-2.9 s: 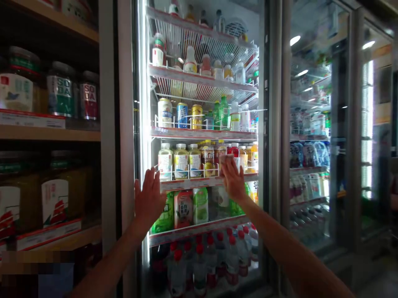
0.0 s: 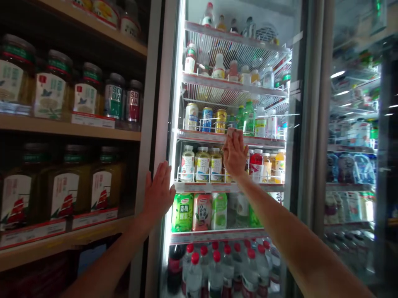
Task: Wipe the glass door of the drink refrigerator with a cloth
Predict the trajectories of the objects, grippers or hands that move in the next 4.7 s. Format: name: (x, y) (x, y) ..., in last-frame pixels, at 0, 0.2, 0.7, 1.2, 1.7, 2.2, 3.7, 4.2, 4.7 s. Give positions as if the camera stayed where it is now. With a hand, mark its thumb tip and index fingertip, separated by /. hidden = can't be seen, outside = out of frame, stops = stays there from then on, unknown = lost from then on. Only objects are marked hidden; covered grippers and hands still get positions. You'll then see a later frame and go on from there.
small pale wiping cloth: (231, 136) (222, 152) (286, 158) (281, 177) (261, 188) (238, 201) (182, 212) (191, 246) (220, 230)
left hand: (171, 184)/(171, 165) (186, 177)/(185, 160) (197, 173)/(191, 157) (202, 204)/(201, 184) (199, 215)/(200, 196) (200, 224)/(201, 205) (167, 252)/(168, 228) (174, 264)/(176, 238) (198, 260)/(201, 235)
right hand: (222, 154)/(221, 137) (230, 166)/(224, 152) (277, 167)/(279, 155) (269, 188)/(271, 173) (258, 202)/(256, 187) (247, 217)/(239, 202) (190, 233)/(179, 219) (197, 255)/(185, 241) (225, 251)/(216, 233)

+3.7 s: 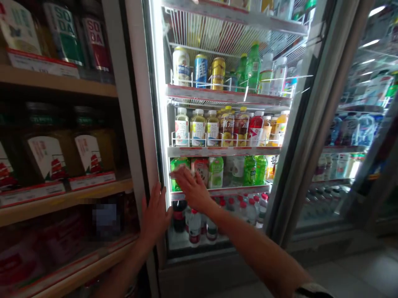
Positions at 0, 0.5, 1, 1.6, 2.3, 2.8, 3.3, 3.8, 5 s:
small pale wiping cloth: (178, 173) (189, 200) (215, 187) (242, 177) (271, 174) (282, 178) (262, 153) (261, 147) (200, 158)
left hand: (168, 205)/(166, 187) (174, 213)/(175, 194) (195, 210)/(197, 191) (215, 207)/(218, 189) (224, 202)/(227, 187) (223, 193)/(227, 179) (217, 176)/(220, 159) (205, 170)/(204, 152) (178, 175)/(175, 156)
right hand: (188, 191)/(176, 179) (195, 207)/(184, 197) (220, 203)/(212, 190) (241, 194)/(238, 178) (264, 191)/(267, 177) (276, 188)/(283, 176) (266, 163)/(266, 148) (257, 161)/(255, 148) (204, 173)/(193, 158)

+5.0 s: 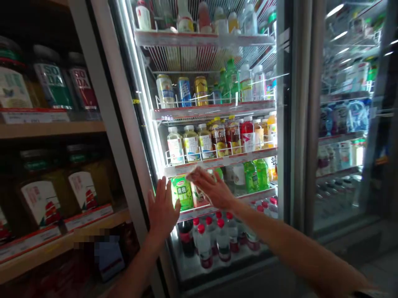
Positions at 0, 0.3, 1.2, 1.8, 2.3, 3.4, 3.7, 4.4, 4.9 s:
small pale wiping cloth: (195, 175) (170, 176) (183, 117) (266, 112) (266, 95) (164, 113) (197, 115) (255, 128) (271, 138)
left hand: (175, 196)/(170, 177) (166, 192)/(159, 173) (158, 157)/(148, 135) (181, 148)/(171, 133) (172, 139)/(163, 125) (153, 139)/(141, 121) (173, 145)/(163, 127) (192, 163)/(180, 143) (193, 168)/(182, 150)
right hand: (202, 189)/(188, 177) (182, 179)/(164, 171) (188, 137)/(178, 121) (252, 126)/(253, 112) (252, 113)/(254, 97) (178, 127)/(163, 113) (205, 129)/(195, 115) (244, 146)/(242, 132) (257, 152)/(259, 137)

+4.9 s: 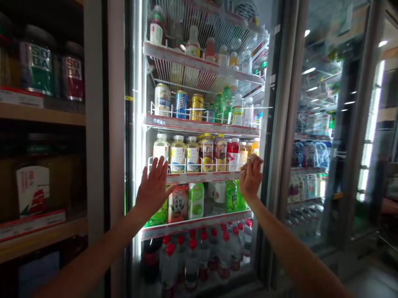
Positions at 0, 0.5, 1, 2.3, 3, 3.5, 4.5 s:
small pale wiping cloth: (252, 163) (231, 170) (226, 183) (220, 197) (212, 183) (173, 207) (165, 234)
left hand: (174, 181)/(167, 160) (176, 187)/(167, 166) (176, 196)/(169, 177) (174, 223)/(172, 205) (166, 234)/(170, 213) (140, 254)/(148, 229) (138, 274)/(144, 246)
right hand: (239, 174)/(242, 160) (226, 185)/(226, 171) (229, 195)/(228, 180) (226, 210)/(222, 196) (209, 204)/(207, 188) (178, 221)/(167, 207) (166, 259)/(156, 243)

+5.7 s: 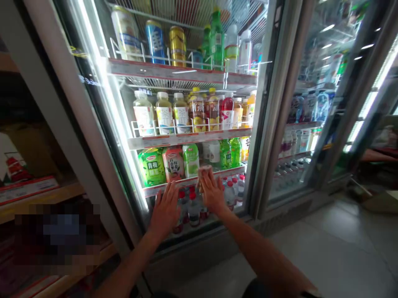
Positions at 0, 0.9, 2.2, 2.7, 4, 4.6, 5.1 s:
small pale wiping cloth: (205, 173) (231, 162) (230, 141) (206, 144) (174, 147) (121, 102) (121, 84)
left hand: (178, 204)/(179, 187) (194, 191)/(195, 176) (174, 168)/(168, 149) (174, 169)/(168, 150) (174, 146)/(174, 129) (149, 112)/(150, 106) (156, 97)/(152, 84)
right hand: (204, 191)/(198, 178) (229, 179)/(228, 167) (230, 152)/(230, 137) (212, 157)/(206, 142) (198, 155)/(191, 142) (217, 138)/(223, 122) (217, 137)/(223, 122)

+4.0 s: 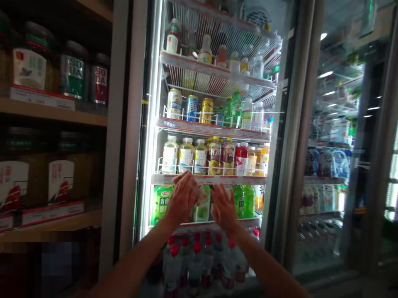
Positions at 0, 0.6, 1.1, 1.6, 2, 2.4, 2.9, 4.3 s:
small pale wiping cloth: (194, 190) (162, 150) (166, 138) (193, 135) hidden hidden hidden (155, 138)
left hand: (194, 189)/(197, 174) (180, 158)/(182, 153) (188, 147)/(187, 138) (203, 144)/(202, 127) (237, 161)/(243, 148) (227, 142)/(229, 126) (220, 140)/(221, 123) (174, 151)/(170, 132)
right hand: (213, 200)/(209, 186) (233, 184)/(240, 171) (233, 183)/(241, 170) (252, 180)/(256, 166) (255, 182)/(257, 169) (267, 179)/(271, 165) (262, 176)/(266, 161) (235, 163)/(237, 148)

